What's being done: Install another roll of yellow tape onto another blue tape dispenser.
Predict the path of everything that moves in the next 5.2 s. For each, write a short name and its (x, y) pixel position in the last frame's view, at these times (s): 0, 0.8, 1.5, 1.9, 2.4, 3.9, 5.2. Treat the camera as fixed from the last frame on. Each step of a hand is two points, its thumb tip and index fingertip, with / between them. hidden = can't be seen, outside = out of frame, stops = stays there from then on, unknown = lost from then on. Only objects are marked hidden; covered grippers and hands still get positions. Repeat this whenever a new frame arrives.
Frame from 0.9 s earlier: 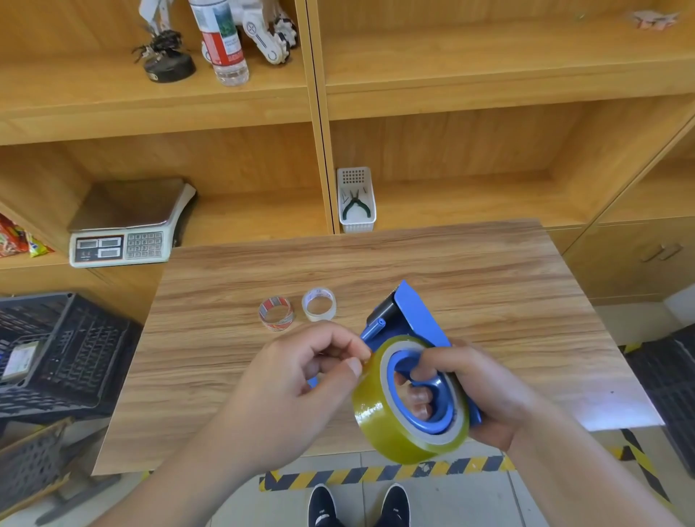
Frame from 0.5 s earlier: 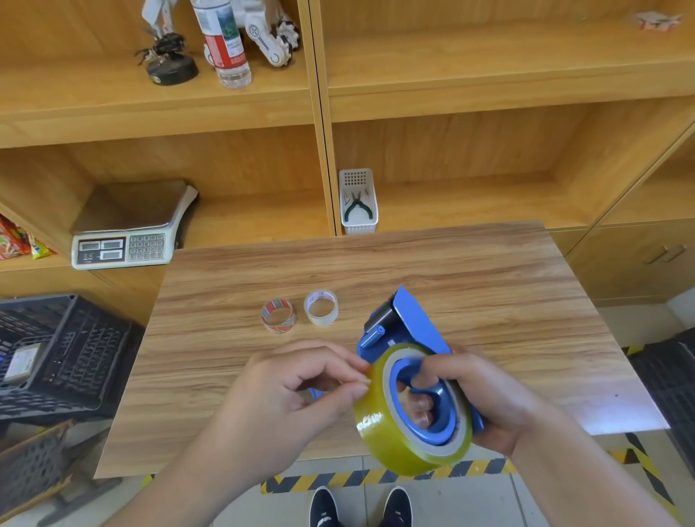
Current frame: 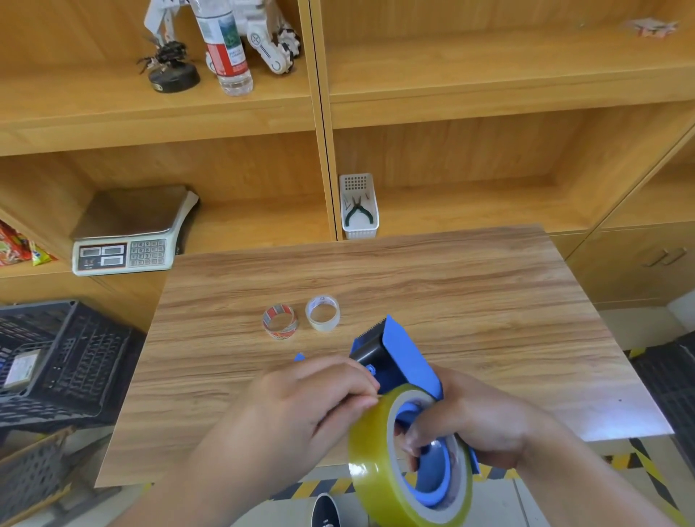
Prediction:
blue tape dispenser with yellow tape roll: (406, 424) (402, 459) (402, 467) (406, 444) (393, 429) (368, 439) (378, 391)
left hand: (371, 395)/(372, 400) (385, 399)/(376, 411) (371, 378)/(390, 383) (363, 367)/(371, 367) (341, 351)/(341, 359) (361, 367)/(365, 369) (288, 493)/(289, 493)
right hand: (411, 445)/(399, 428) (409, 470)/(375, 455) (419, 485)/(388, 474) (415, 476)/(390, 468) (400, 454)/(392, 442) (379, 449)/(350, 393) (385, 393)/(387, 382)

